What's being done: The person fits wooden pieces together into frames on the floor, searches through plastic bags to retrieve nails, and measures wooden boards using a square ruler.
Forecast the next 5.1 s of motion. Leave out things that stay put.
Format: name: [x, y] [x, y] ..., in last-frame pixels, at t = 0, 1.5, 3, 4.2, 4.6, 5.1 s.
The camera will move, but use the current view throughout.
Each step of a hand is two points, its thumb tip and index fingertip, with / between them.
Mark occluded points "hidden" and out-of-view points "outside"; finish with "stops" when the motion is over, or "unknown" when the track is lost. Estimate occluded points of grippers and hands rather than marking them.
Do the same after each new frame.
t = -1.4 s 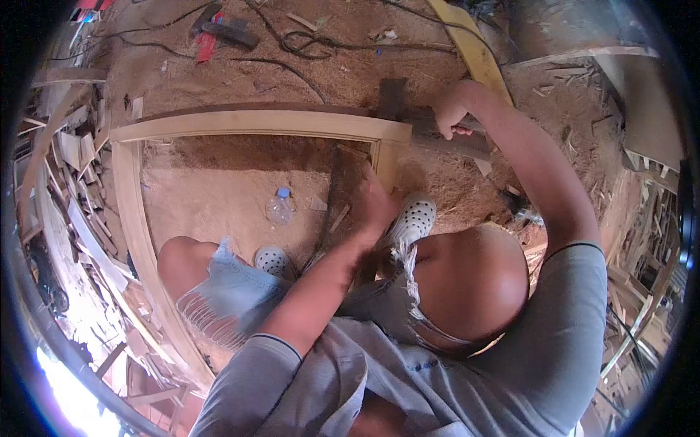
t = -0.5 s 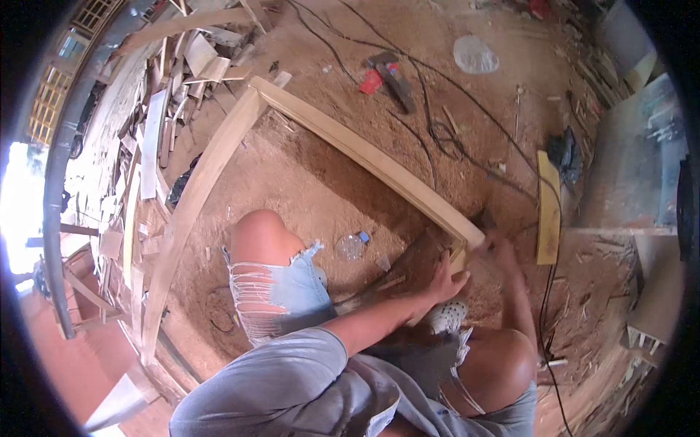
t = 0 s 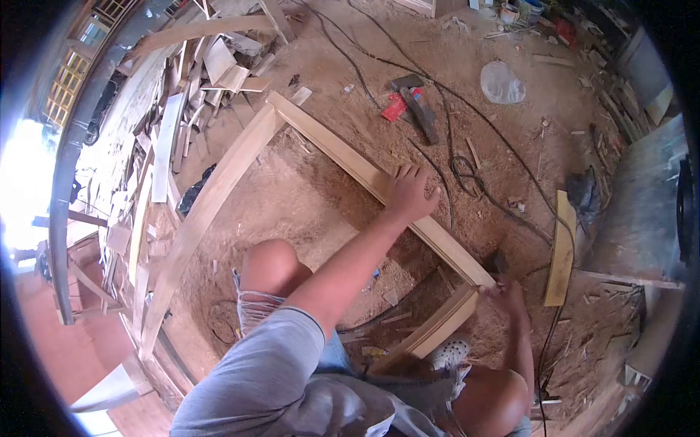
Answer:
three-sided wooden door frame: [377, 184] [351, 166] [311, 121] [384, 160] [387, 155] [308, 408]
dark hammer: [498, 271] [481, 237] hidden hidden hidden hidden
left hand: [438, 188]/[429, 179] [264, 144]/[255, 125] [277, 107]/[275, 107] [277, 130]/[275, 115] [277, 129]/[271, 108] [193, 274]/[196, 277]
right hand: [479, 289]/[489, 278] [436, 237]/[448, 240] [319, 117]/[332, 127] [445, 312]/[460, 325] [442, 321]/[470, 324] [351, 257]/[362, 270]

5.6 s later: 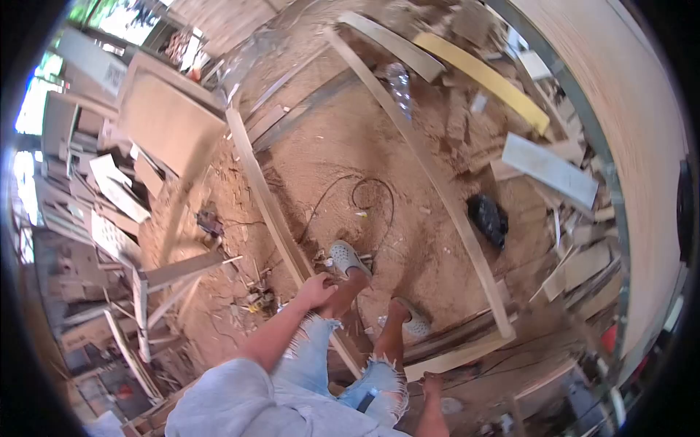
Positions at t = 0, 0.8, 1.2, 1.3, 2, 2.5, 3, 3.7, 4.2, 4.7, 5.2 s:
long plywood strip: [287, 79] [287, 79] [287, 79] [287, 79] [287, 79] [287, 79] [260, 84] [268, 78] [259, 63] [266, 92] [268, 90]
left hand: [335, 286]/[330, 278] [216, 314]/[217, 314] [243, 303]/[242, 303] [216, 255]/[219, 262] [211, 56]/[215, 61] [239, 57]/[240, 60] [238, 45]/[236, 46] [231, 120]/[224, 125] [223, 111]/[217, 119] stops
right hand: [425, 373]/[424, 373] [265, 193]/[276, 188] [302, 110]/[312, 111] [325, 95]/[332, 98] [248, 39]/[254, 38] [277, 70]/[277, 67] [264, 61]/[261, 59] [275, 53]/[272, 51] [272, 27]/[277, 22] [288, 60]/[293, 57] [294, 57]/[290, 56]

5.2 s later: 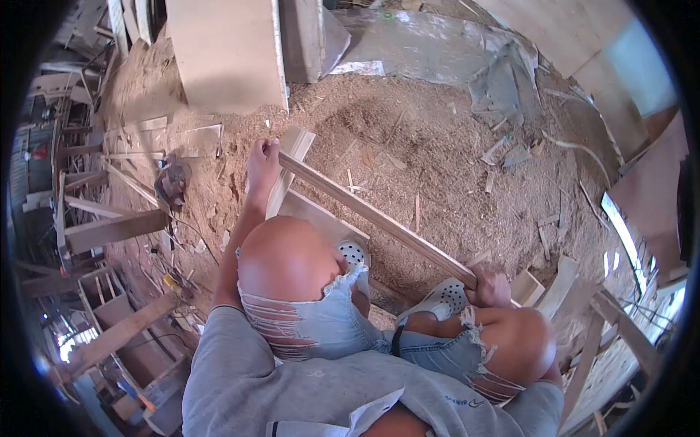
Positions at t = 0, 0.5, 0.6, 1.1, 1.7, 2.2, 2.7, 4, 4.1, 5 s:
long plywood strip: [388, 226] [397, 231] [394, 234] [376, 226] [378, 221] [375, 232] [376, 239] [435, 277] stops
left hand: [276, 143]/[268, 141] [274, 145]/[268, 141] [272, 149]/[266, 148] [262, 160]/[261, 153] [252, 147]/[254, 142] [258, 151]/[255, 153] [260, 151]/[258, 158] [428, 277]/[434, 264] stops
right hand: [468, 289]/[473, 270] [470, 291]/[478, 278] [471, 289]/[480, 276] [465, 273]/[473, 277] [473, 272]/[477, 276] [453, 285]/[458, 283] [460, 304]/[478, 292] [466, 301]/[481, 291] stops

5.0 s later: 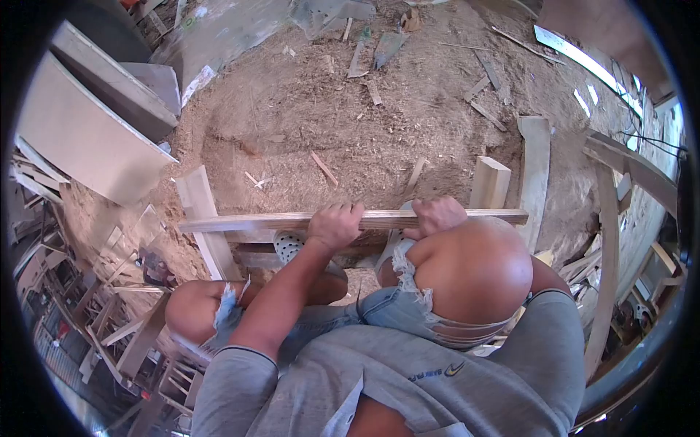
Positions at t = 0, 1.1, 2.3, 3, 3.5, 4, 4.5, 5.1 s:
long plywood strip: [366, 220] [343, 220] [225, 434] [338, 401] [360, 318] [356, 282] [323, 277] [323, 277]

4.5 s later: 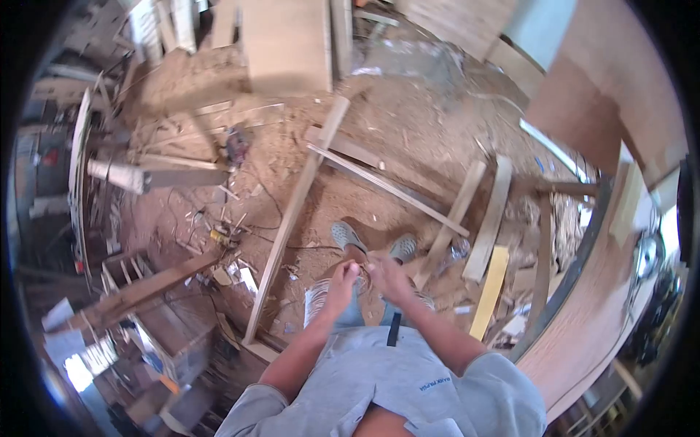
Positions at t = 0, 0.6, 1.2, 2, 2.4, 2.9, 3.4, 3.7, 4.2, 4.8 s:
left hand: [355, 266]/[357, 266] [177, 304]/[181, 287] [260, 384]/[268, 383] outside/[308, 436] outside outside outside outside outside outside
right hand: [371, 267]/[372, 257] [164, 290]/[174, 290] [193, 359]/[197, 356] [230, 340]/[226, 335] [256, 394]/[255, 389] outside outside outside outside outside

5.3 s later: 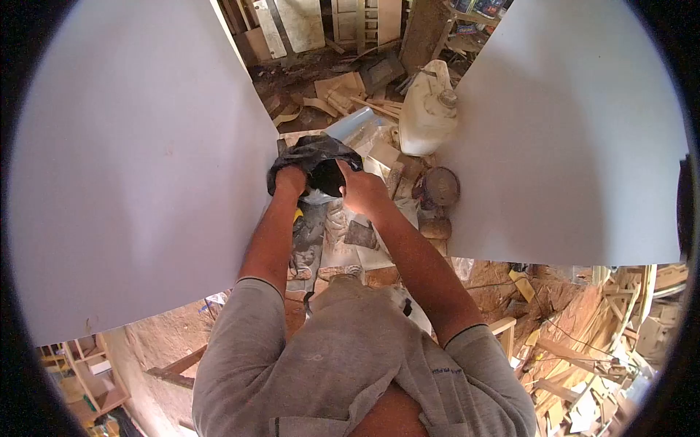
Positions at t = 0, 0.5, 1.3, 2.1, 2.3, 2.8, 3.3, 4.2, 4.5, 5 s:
black plastic bag: [316, 164] [319, 158] [321, 167] [326, 173] [326, 169] [327, 172] [314, 165] [406, 231] [406, 231] hidden
clear plastic bag of nails: hidden hidden hidden [397, 225] [404, 212] [422, 211] [416, 205] [464, 243] [464, 243] hidden
a few nails: hidden [328, 181] [351, 182] hidden hidden hidden hidden [517, 298] [551, 290] [547, 207]
left hand: [300, 179]/[299, 172] [325, 173]/[323, 176] [316, 177]/[309, 171] [348, 210]/[347, 208] [324, 186]/[321, 180] [358, 193]/[345, 184] [302, 139]/[301, 142] [517, 312]/[511, 302] [552, 299]/[548, 290] [550, 211]/[544, 207]
right hand: [343, 190]/[343, 159] [342, 180]/[341, 160] [352, 181]/[349, 173] [410, 232]/[417, 219] [423, 215]/[430, 206] [453, 212]/[453, 206] [443, 207]/[442, 201] [518, 305]/[517, 298] [564, 308]/[563, 301] [578, 232]/[575, 229]

